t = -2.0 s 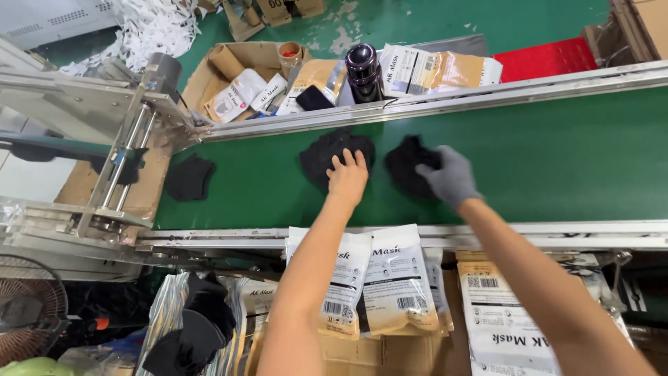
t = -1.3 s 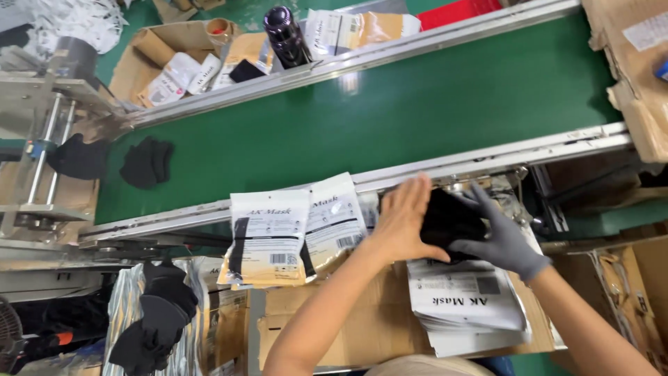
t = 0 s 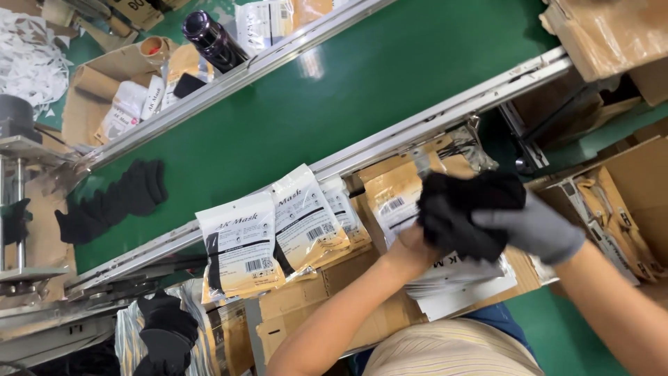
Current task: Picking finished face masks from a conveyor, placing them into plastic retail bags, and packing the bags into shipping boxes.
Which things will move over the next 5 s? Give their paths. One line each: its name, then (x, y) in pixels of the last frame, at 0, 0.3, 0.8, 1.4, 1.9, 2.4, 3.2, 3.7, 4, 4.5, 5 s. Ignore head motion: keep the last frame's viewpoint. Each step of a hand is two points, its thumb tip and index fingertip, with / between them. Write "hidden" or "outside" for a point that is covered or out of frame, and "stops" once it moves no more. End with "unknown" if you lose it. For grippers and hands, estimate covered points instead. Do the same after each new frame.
stack of black masks: (470, 212) (473, 233) (466, 237) hidden hidden hidden hidden hidden hidden hidden hidden
white and orange AK Mask bag: (402, 209) (414, 201) (438, 248) (449, 311) (458, 283) (304, 232) hidden hidden hidden hidden hidden
bunch of filled mask bags: (277, 235) (277, 235) (277, 235) (277, 235) (277, 235) (291, 235) (271, 246) (491, 167) (654, 258) (591, 249) (581, 258)
left hand: (438, 242)/(440, 233) (444, 218)/(441, 209) (476, 284)/(464, 251) (432, 281)/(428, 278) (392, 242)/(390, 248) (247, 246)/(253, 255) (227, 285)/(231, 263) unknown
right hand: (475, 217)/(464, 184) (467, 237)/(464, 228) (463, 271)/(450, 263) (441, 299)/(440, 280) (466, 286)/(460, 259) (311, 214)/(319, 209) (301, 241)/(336, 201) (559, 262)/(532, 209) outside/(666, 270) (559, 267)/(611, 232) (533, 260)/(577, 237)

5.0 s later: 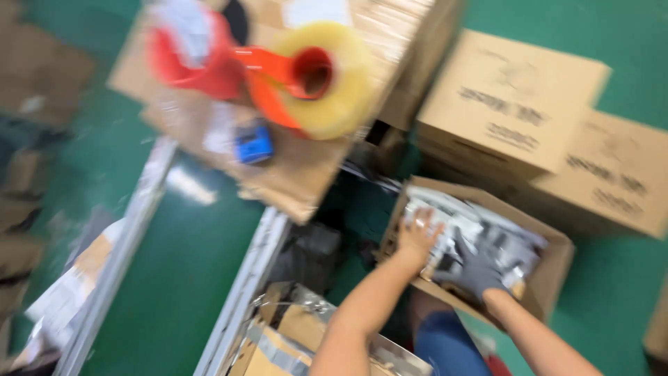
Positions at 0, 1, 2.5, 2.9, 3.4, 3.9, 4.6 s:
bunch of filled mask bags: (470, 240) (447, 235) stops
stack of black masks: hidden hidden (160, 319) (160, 319) (160, 319) (174, 313) (191, 306)
left hand: (424, 254)/(443, 222) (275, 112)/(267, 104) (224, 268)/(224, 275) (325, 350)/(296, 311) outside/(293, 340) outside (188, 359)/(158, 348)
right hand: (434, 277)/(453, 226) (441, 275)/(454, 218) (343, 314)/(346, 288) (336, 292)/(332, 261) (296, 264)/(293, 246) unknown

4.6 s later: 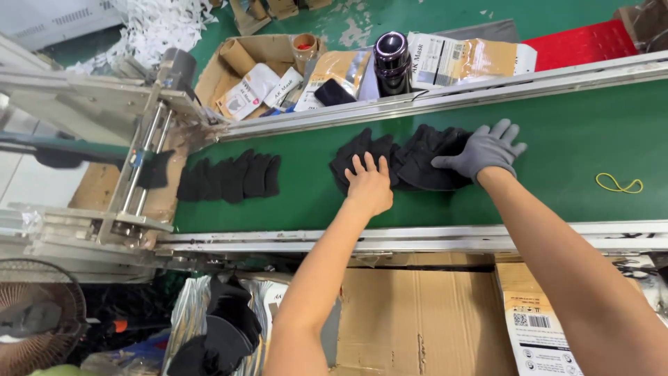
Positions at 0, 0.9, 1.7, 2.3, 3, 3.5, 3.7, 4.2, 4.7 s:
stack of black masks: (417, 160) (565, 268) (552, 316) (565, 316) (582, 375) outside hidden hidden hidden
white and orange AK Mask bag: hidden hidden hidden hidden (541, 327) outside outside outside (382, 306)
white and orange AK Mask bag: hidden hidden hidden hidden (548, 279) (567, 303) stops
left hand: (389, 193)/(381, 157) (564, 325)/(514, 223) (541, 347)/(552, 269) (522, 359)/(528, 350) (575, 351)/(587, 329) outside outside outside (362, 271)/(360, 254)
right hand: (431, 164)/(475, 135) (574, 300)/(591, 252) (550, 349)/(549, 283) (564, 358)/(552, 302) (582, 369)/(575, 345) outside outside outside outside

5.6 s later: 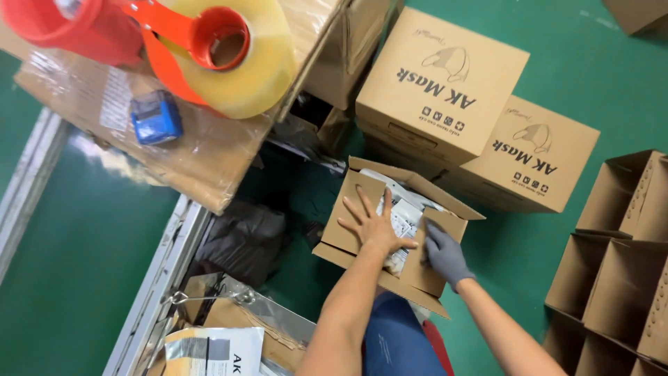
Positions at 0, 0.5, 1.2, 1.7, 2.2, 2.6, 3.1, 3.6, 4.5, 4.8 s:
AK Mask cardboard box: (397, 232) (388, 225) (396, 225) (380, 238) (407, 240) (387, 240) (385, 239) (385, 239) (403, 226) (409, 241)
orange tape dispenser with tape roll: (217, 44) (217, 44) (217, 44) (217, 44) (269, 45) (419, 230) (409, 246) (412, 245) (405, 230) (497, 289)
left hand: (415, 249)/(385, 188) (416, 238)/(388, 184) (361, 219)/(325, 193) (339, 207)/(330, 198) (362, 206)/(354, 198) (354, 206)/(346, 198) (366, 206)/(373, 217) (341, 197)/(341, 200) (363, 206)/(353, 199) (361, 217)/(351, 208)
right hand: (432, 239)/(430, 224) (379, 181)/(383, 165) (370, 212)/(391, 185) (385, 232)/(419, 189) (212, 113)/(188, 44) (431, 245)/(423, 213) (417, 263)/(409, 233) (418, 261)/(410, 226) (402, 235)/(397, 210) (498, 302)/(477, 261)

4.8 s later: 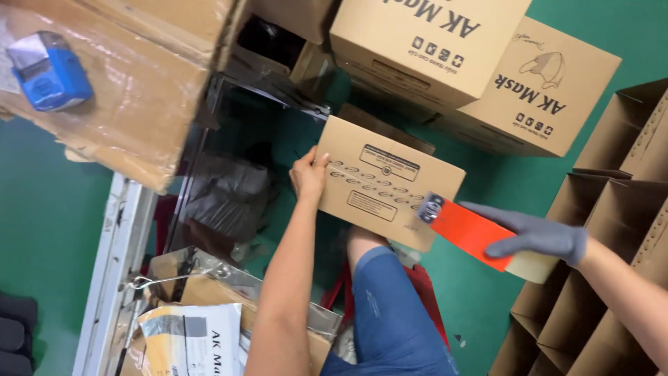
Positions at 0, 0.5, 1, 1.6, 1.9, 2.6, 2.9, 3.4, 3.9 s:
AK Mask cardboard box: (384, 183) (368, 186) (364, 188) (379, 211) (371, 186) (580, 104) (555, 30) (530, 111) hidden
orange tape dispenser with tape roll: (482, 236) (490, 252) (486, 242) (44, 13) outside stops
left hand: (327, 156)/(314, 145) (424, 233)/(420, 197) (416, 233)/(431, 210) (393, 180)/(396, 166) (321, 120)/(292, 109) (482, 108)/(479, 86) (485, 85)/(473, 56) (465, 200)/(464, 167) (44, 237)/outside
right hand: (484, 251)/(458, 203) (504, 276)/(479, 227) (447, 240)/(453, 206) (90, 135)/outside (427, 134)/(451, 108) (499, 147)/(474, 144) (590, 71)/(554, 75) (495, 157)/(481, 140) outside

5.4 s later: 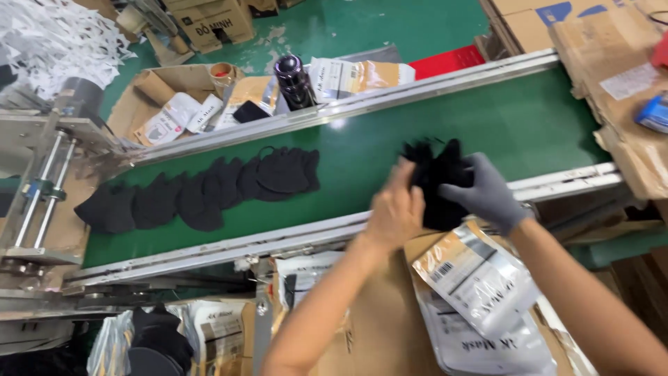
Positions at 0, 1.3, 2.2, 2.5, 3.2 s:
white and orange AK Mask bag: (475, 277) (475, 277) (451, 306) (427, 275) (459, 287)
stack of black masks: (436, 183) (511, 248) (475, 279) (511, 325) (509, 294)
left hand: (414, 190)/(402, 162) (436, 266)/(421, 217) (444, 314)/(448, 308) (452, 319)/(455, 314) (485, 329)/(483, 297)
right hand: (453, 192)/(471, 165) (496, 261)/(494, 238) (478, 299)/(464, 256) (514, 323)/(499, 292) (482, 328)/(479, 314)

